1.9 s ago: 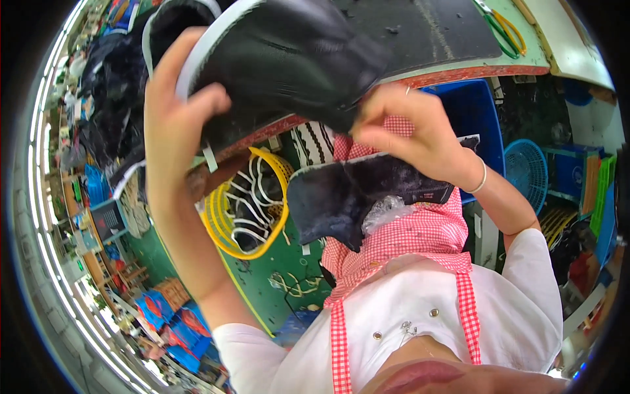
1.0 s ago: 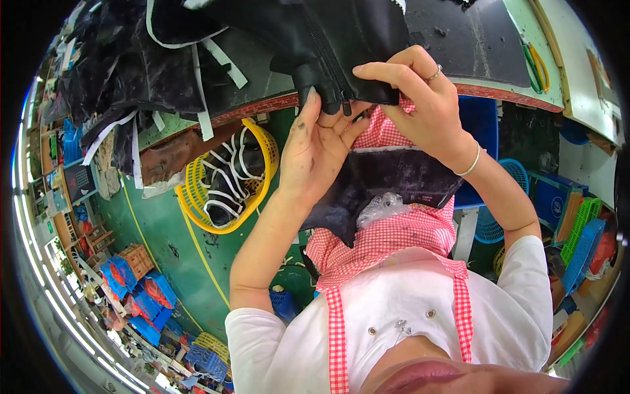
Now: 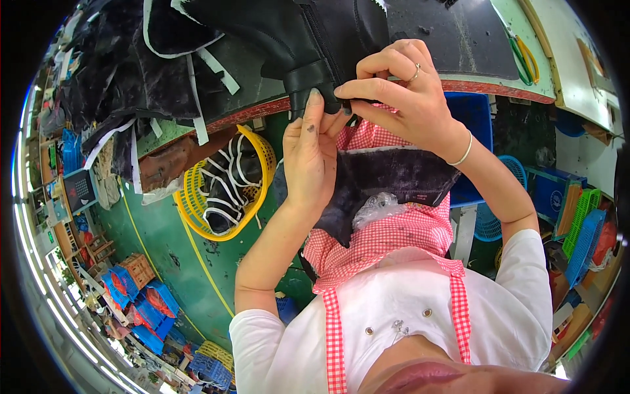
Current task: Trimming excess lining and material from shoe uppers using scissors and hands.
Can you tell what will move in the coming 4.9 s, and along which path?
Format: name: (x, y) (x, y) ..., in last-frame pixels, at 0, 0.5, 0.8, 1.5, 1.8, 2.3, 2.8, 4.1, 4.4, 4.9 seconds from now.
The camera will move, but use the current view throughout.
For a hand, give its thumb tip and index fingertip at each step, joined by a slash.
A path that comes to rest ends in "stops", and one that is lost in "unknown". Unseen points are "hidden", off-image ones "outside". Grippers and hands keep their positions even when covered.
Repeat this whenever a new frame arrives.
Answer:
black boot upper with white trim: (315, 41) (309, 45) (303, 47) (312, 50) (308, 62) (314, 58) (327, 67) (369, 207) (356, 210) (350, 210)
scissors with green and yellow handles: (522, 54) (522, 54) (522, 54) (522, 54) (522, 54) (522, 54) (522, 54) (514, 39) (523, 45) (483, 91)
left hand: (308, 101)/(334, 97) (321, 99)/(351, 94) (317, 100)/(347, 92) (310, 97)/(345, 87) (309, 104)/(344, 91) (316, 106)/(343, 94) (340, 141)/(363, 167) (399, 159)/(386, 141) (389, 170)/(375, 147) (376, 168)/(362, 141)
right hand: (359, 104)/(354, 91) (354, 101)/(356, 92) (353, 95)/(354, 87) (374, 15)/outside (340, 22)/outside (324, 16)/(336, 4) (348, 42)/(358, 29) (518, 58)/(524, 44) (525, 56)/(534, 50) (478, 115)/(474, 98)

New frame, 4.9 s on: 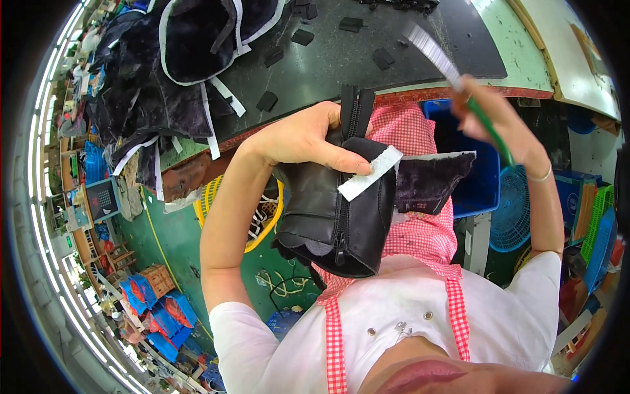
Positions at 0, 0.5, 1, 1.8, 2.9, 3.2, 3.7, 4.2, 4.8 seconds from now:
black boot upper with white trim: (335, 209) (323, 210) (292, 37) hidden hidden hidden (192, 55) (192, 55) hidden
black boot upper with white trim: (429, 181) (429, 181) (429, 181) (342, 193) (364, 195) (366, 193) (366, 192) (364, 194) (352, 199)
scissors with green and yellow handles: (465, 94) (431, 139) (514, 52) (514, 62) stops
left hand: (360, 174)/(349, 151) (360, 171)/(352, 141) (286, 77)/(264, 77) (235, 19)/(230, 12) (338, 167)/(345, 157) (341, 190)/(341, 181) (350, 186)/(350, 181) (352, 181)/(349, 178) (348, 176)/(346, 175)
right hand: (461, 117)/(461, 102) (434, 165)/(450, 145) (517, 57)/(524, 51) (370, 174)/(365, 157) (348, 192)/(346, 190) (348, 195)/(340, 198) (388, 85)/(386, 85) outside (360, 169)/(353, 148)

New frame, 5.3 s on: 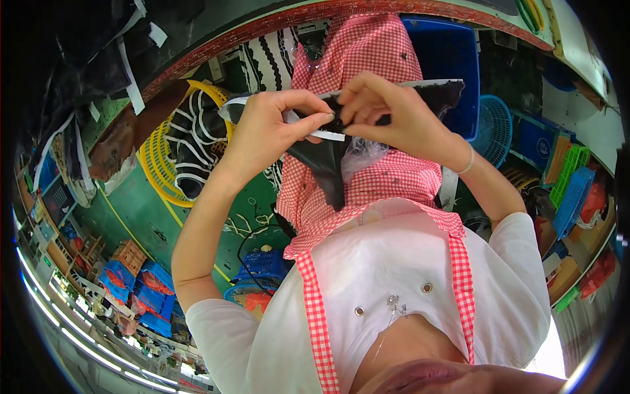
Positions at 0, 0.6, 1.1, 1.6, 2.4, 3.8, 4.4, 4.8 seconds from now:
black boot upper with white trim: (333, 143) (320, 136) (325, 137) (328, 127) (321, 148) (320, 151) (314, 154) (309, 138)
left hand: (324, 115)/(325, 112) (304, 132)/(302, 127) (312, 127)/(314, 120) (300, 151)/(302, 145) (305, 138)/(309, 126) (313, 130)/(314, 122) (313, 113)/(315, 112) (292, 107)/(303, 102)
right hand: (359, 129)/(359, 109) (355, 109)/(341, 89) (363, 113)/(375, 98) (399, 90)/(363, 66) (345, 137)/(344, 111) (338, 139)/(343, 110) (328, 138)/(326, 128) (331, 121)/(315, 108)

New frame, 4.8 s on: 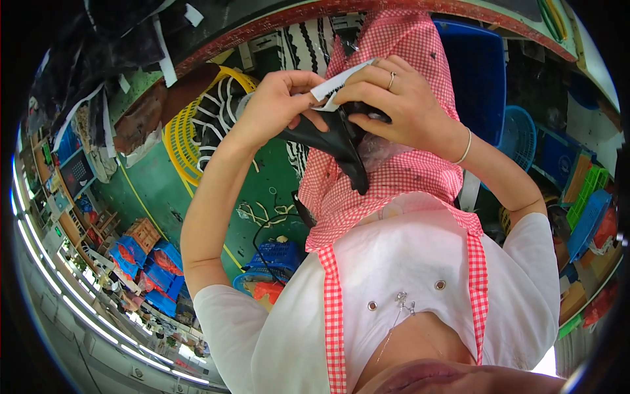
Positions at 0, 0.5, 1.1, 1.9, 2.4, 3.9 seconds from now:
black boot upper with white trim: (337, 130) (333, 139) (332, 129) outside (364, 10) outside
left hand: (323, 98)/(333, 95) (329, 104)/(340, 99) (341, 102)/(342, 99) (303, 15)/(324, 6) (366, 87)/(378, 27) (344, 33)/(336, 3)
right hand: (360, 115)/(345, 101) (356, 116)/(352, 107) (379, 127)/(376, 126) outside outside (387, 22)/(393, 8)

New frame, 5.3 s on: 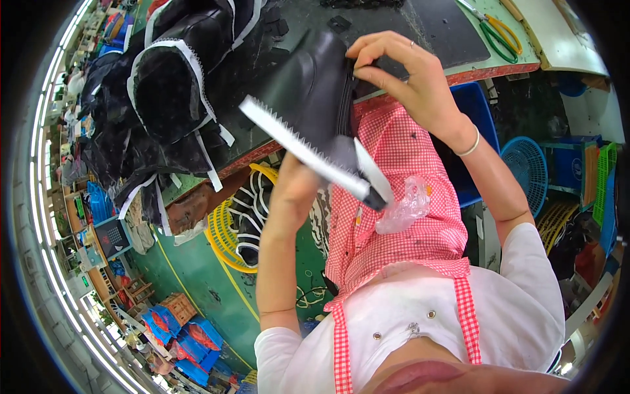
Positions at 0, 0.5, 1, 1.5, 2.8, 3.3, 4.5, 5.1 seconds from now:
black boot upper with white trim: (313, 110) (329, 159) (324, 150) (290, 70) (317, 102) (331, 116) (308, 224) (305, 210)
scissors with green and yellow handles: (494, 30) (494, 30) (494, 30) (494, 30) outside (307, 54) (380, 69) (407, 80)
small black zipper slider: hidden (335, 93) (337, 96) (398, 88) (356, 158) (354, 168) hidden hidden
left hand: (319, 165)/(318, 135) (340, 192)/(329, 156) (314, 189)/(315, 149) (226, 134)/(206, 56) (251, 106)/(254, 92) (269, 101)/(274, 95) (333, 160)/(339, 139) (310, 128)/(315, 115)
right hand: (363, 75)/(368, 68) (346, 101)/(352, 87) (345, 149)/(359, 108) (459, 51)/(438, 47) (327, 9)/outside (322, 74)/(309, 46) (392, 106)/(393, 112) (406, 123)/(414, 111)

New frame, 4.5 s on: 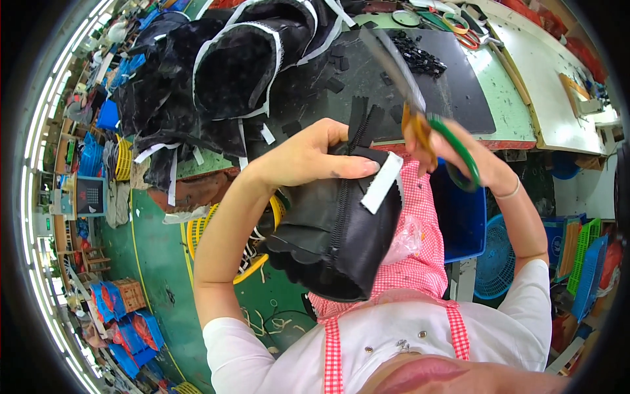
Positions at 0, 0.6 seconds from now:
scissors with green and yellow handles: (421, 118) (430, 134)
left hand: (377, 171)/(379, 161) (368, 142)/(365, 138)
right hand: (429, 142)/(422, 151) (424, 166)/(429, 160)

